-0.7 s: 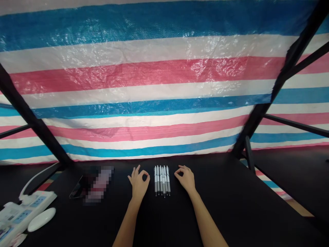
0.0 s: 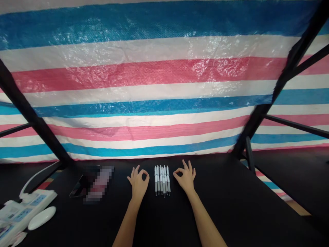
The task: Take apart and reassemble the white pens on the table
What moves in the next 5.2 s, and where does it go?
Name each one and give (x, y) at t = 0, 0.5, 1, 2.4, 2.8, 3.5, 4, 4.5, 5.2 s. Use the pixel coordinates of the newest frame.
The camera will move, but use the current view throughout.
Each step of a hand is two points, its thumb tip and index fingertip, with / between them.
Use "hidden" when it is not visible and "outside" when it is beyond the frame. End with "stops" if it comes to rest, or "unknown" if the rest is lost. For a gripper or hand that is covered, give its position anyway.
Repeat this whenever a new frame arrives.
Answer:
left hand: (146, 174)/(147, 176) (147, 174)/(148, 176) (150, 174)/(150, 174) (142, 176)/(138, 162) (131, 167)/(138, 161) (133, 170)/(136, 163) (136, 170)/(136, 167) stops
right hand: (175, 173)/(175, 175) (174, 174)/(173, 172) (176, 172)/(174, 172) (178, 173)/(181, 160) (186, 165)/(181, 160) (181, 166)/(183, 161) stops

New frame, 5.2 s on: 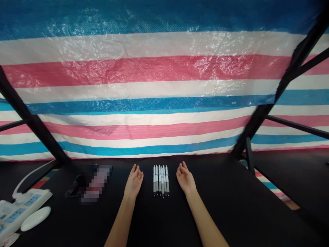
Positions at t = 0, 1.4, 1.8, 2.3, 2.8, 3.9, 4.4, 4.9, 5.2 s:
white pen with grey grip: (154, 180) (155, 180) (163, 183) (164, 183) (153, 178) (160, 174) (162, 172) (165, 174) (164, 174)
white pen with grey grip: (157, 180) (157, 180) (165, 181) stops
bunch of white pens: (164, 180) (164, 180) (171, 181) (172, 181) stops
left hand: (138, 169)/(135, 165) (155, 176)/(154, 174) (164, 181)/(164, 179) (164, 185)/(167, 182) (152, 178)/(156, 176) (156, 175)/(158, 169) (152, 173)/(155, 168) (156, 175)/(158, 171) (155, 174)/(156, 172)
right hand: (180, 166)/(184, 162) (176, 165)/(176, 162) (174, 172)/(173, 170) (174, 173)/(173, 168) (166, 179)/(166, 167) (168, 169)/(171, 180) (174, 167)/(181, 176) (173, 169)/(181, 177) (173, 169)/(180, 178)

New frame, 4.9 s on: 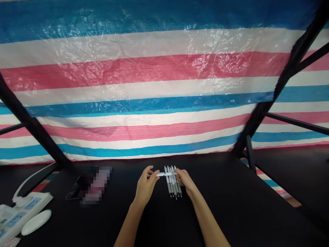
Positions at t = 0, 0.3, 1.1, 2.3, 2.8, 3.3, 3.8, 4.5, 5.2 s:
white pen with grey grip: (166, 174) (164, 174) (161, 174) (162, 171) (161, 172) (157, 172) (150, 170) (150, 171) (153, 173)
left hand: (156, 176)/(158, 171) (155, 175)/(157, 172) (151, 170)/(152, 178) (150, 170)/(152, 173) (148, 169)/(150, 177) (144, 167)/(145, 177) (138, 167)/(139, 176) (138, 168)/(139, 177) (140, 169)/(141, 178)
right hand: (173, 169)/(181, 177) (173, 169)/(180, 178) (173, 167)/(180, 175) (175, 166)/(182, 175) (173, 167)/(180, 175) (169, 172)/(169, 172) (173, 171)/(174, 171) stops

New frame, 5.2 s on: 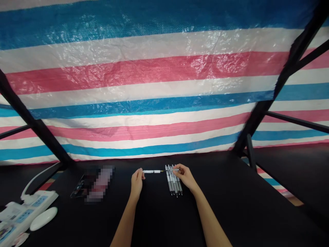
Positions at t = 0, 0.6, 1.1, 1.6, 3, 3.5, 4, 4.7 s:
left hand: (142, 168)/(142, 177) (146, 169)/(147, 177) (145, 168)/(146, 176) (145, 168)/(146, 176) (147, 170)/(148, 172) (147, 169)/(148, 172) (145, 169)/(144, 167) (139, 166)/(142, 166)
right hand: (172, 171)/(173, 170) (169, 171)/(169, 172) (168, 174)/(168, 173) (171, 172)/(170, 170) (173, 166)/(175, 179) (173, 166)/(172, 175) (171, 169)/(169, 170) (164, 173)/(164, 182)

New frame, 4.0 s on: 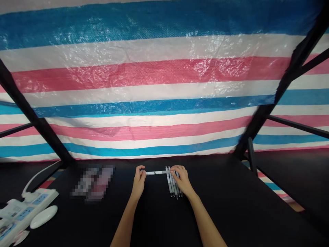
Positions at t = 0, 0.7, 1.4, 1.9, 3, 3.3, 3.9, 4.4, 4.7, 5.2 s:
white pen with grey grip: (157, 172) (157, 173) (151, 186) (151, 185) (146, 175) (143, 176) (144, 177) (147, 176) (150, 171) (148, 175)
left hand: (146, 169)/(145, 168) (140, 166)/(143, 166) (149, 170)/(149, 164) (149, 168)/(146, 162) (150, 165)/(150, 160) (149, 167)/(151, 164) (150, 167)/(150, 164) (150, 167)/(147, 159) (151, 171)/(151, 162) (148, 173)/(149, 165)
right hand: (172, 170)/(169, 172) (165, 174)/(165, 183) (186, 161)/(183, 168) (188, 163)/(188, 167) (189, 164)/(188, 168) (188, 163)/(188, 167) (187, 164)/(186, 168) (174, 170)/(176, 176) (169, 180)/(173, 182) (167, 181)/(170, 182)

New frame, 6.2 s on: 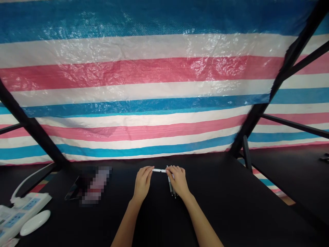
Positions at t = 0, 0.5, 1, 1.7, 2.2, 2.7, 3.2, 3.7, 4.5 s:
white pen with grey grip: (161, 171) (159, 170) (162, 172) (158, 170) (158, 171) (158, 172) (158, 174) (156, 173) (149, 171)
left hand: (152, 172)/(155, 166) (148, 170)/(150, 168) (151, 172)/(153, 173) (145, 169)/(145, 178) (146, 169)/(148, 177) (147, 169)/(148, 177) (147, 169)/(148, 178) (145, 168)/(146, 177) (139, 168)/(141, 169)
right hand: (168, 169)/(165, 172) (170, 167)/(170, 174) (174, 165)/(178, 176) (168, 171)/(168, 165) (168, 171)/(168, 162) (168, 171)/(166, 164) (167, 171)/(163, 170) (167, 174)/(163, 173) (173, 171)/(170, 169)

